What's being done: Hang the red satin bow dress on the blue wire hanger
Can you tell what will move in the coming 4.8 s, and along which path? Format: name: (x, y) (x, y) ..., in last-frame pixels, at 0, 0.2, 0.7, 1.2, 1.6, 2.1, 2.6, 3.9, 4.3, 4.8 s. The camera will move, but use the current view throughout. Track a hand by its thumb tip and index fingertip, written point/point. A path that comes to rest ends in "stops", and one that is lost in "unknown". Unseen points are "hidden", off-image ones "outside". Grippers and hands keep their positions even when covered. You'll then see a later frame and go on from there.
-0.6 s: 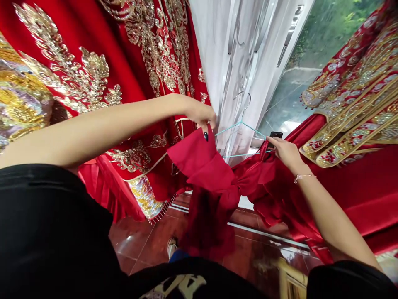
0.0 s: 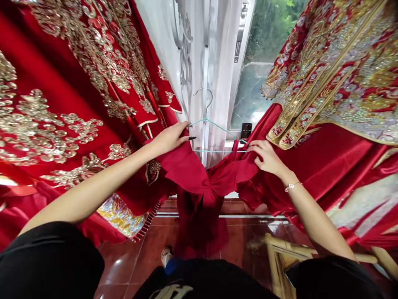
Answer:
red satin bow dress: (204, 193) (203, 192) (207, 195) (207, 194) (201, 194) (199, 184) (199, 184) (203, 187) (201, 189) (202, 193)
left hand: (188, 137)/(191, 126) (186, 134)/(191, 124) (182, 132)/(193, 125) (189, 132)/(193, 124) (182, 137)/(193, 125) (169, 207)/(167, 196) (163, 222)/(166, 219) (166, 147)/(173, 129) (165, 146)/(171, 131) (168, 144)/(169, 129)
right hand: (255, 157)/(244, 149) (258, 164)/(241, 158) (264, 146)/(265, 153) (264, 143)/(270, 151) (227, 131)/(223, 137) (250, 202)/(250, 198) (239, 205)/(238, 207) (235, 147)/(237, 130) (239, 147)/(238, 137) (243, 149)/(243, 139)

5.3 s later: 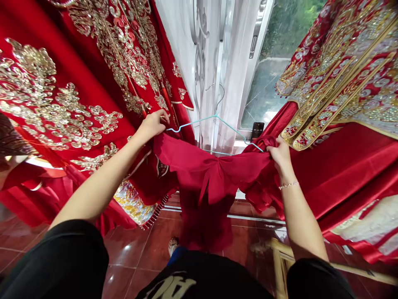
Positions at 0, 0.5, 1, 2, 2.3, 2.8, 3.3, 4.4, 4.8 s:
red satin bow dress: (210, 181) (212, 202) (216, 214) (204, 216) (206, 216) (205, 224) (214, 214) (213, 198) (214, 200)
left hand: (162, 129)/(169, 122) (162, 179)/(173, 180) (173, 187)/(175, 191) (208, 195)/(202, 206) (195, 189)/(192, 200) (208, 194)/(208, 203) (194, 200)/(199, 192) (171, 204)/(176, 195) (171, 197)/(176, 190)
right hand: (266, 148)/(269, 144) (261, 179)/(275, 175) (259, 189)/(275, 183) (216, 202)/(224, 172) (226, 202)/(224, 182) (223, 210)/(212, 208) (249, 183)/(249, 171) (244, 144)/(241, 140) (244, 144)/(241, 140)

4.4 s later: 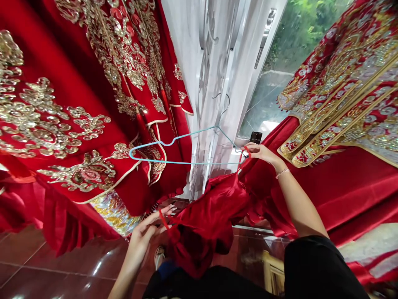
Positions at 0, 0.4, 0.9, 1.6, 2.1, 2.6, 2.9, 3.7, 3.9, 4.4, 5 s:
red satin bow dress: (208, 216) (209, 220) (190, 225) (194, 224) (199, 221) (203, 220) (205, 218) (207, 215) (204, 221) (198, 220) (197, 209)
blue wire hanger: (205, 148) (214, 146) (216, 147) (220, 148) (214, 146) (214, 146) (214, 146) (217, 146) stops
left hand: (161, 224)/(167, 211) (162, 216)/(168, 206) (144, 172)/(153, 161) (175, 131)/(170, 140) (177, 220)/(164, 224) (177, 222)/(169, 220) (167, 213)/(165, 210) (156, 219)/(149, 226) (150, 204)/(160, 198) (145, 181)/(144, 174) (178, 141)/(189, 119)

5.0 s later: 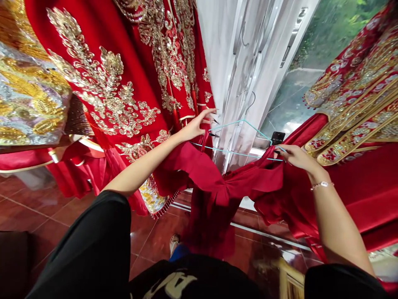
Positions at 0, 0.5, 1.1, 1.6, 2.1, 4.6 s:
red satin bow dress: (218, 191) (223, 186) (223, 188) (228, 186) (226, 189) (221, 189)
left hand: (205, 132)/(216, 112) (190, 150)/(193, 148) (182, 146)/(178, 141) (218, 131)/(220, 128) (221, 132)/(225, 123) (201, 139)/(208, 122)
right hand: (276, 152)/(276, 157) (288, 157)/(288, 141) (277, 145)/(270, 140) (280, 150)/(271, 144) (278, 164)/(271, 156) (257, 146)/(271, 127)

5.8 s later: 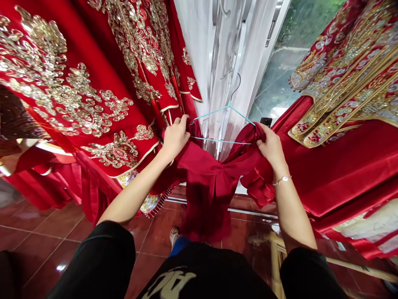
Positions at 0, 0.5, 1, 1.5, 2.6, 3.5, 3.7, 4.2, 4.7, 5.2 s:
red satin bow dress: (213, 183) (212, 182) (213, 179) (213, 176) (226, 214) (218, 219) (217, 215) (213, 218) (222, 199) (221, 187)
left hand: (184, 132)/(188, 118) (184, 133)/(189, 116) (179, 127)/(191, 120) (170, 129)/(175, 121) (196, 192)/(195, 193) (214, 192)/(211, 200) (203, 187)/(199, 193) (216, 197)/(213, 205) (186, 190)/(189, 183) (169, 191)/(172, 179)
right hand: (258, 142)/(254, 123) (262, 141)/(258, 127) (266, 138)/(263, 133) (276, 143)/(279, 142) (263, 200)/(269, 199) (238, 203)/(233, 198) (249, 208)/(249, 202) (216, 190)/(211, 190) (267, 157)/(269, 150) (257, 128)/(258, 126)

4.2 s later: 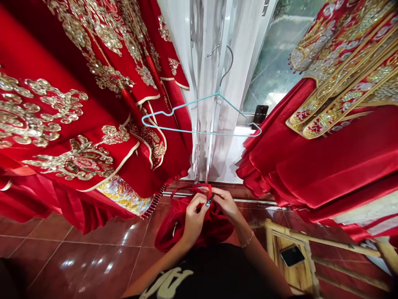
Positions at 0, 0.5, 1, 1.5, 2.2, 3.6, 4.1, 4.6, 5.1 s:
red satin bow dress: (206, 224) (216, 202) (215, 187) (214, 193) (203, 200) (199, 197) (193, 195) (196, 197) (197, 195)
blue wire hanger: (211, 116) (211, 116) (211, 116) (215, 117) (227, 126) (214, 123) (215, 120) (218, 121) (221, 123)
left hand: (209, 200)/(207, 208) (176, 195)/(179, 185) (155, 200)/(159, 185) (164, 193)/(166, 179) (145, 107)/(162, 118) (182, 195)/(172, 199) (160, 166)/(155, 167) (156, 177)/(160, 173) (152, 121)/(152, 120)
right hand: (209, 193)/(203, 192) (264, 152)/(266, 144) (253, 119)/(254, 115) (254, 126)/(251, 123) (278, 130)/(270, 131) (264, 135)/(257, 132) (262, 132)/(256, 128) (267, 129)/(259, 124) (265, 127)/(260, 125)

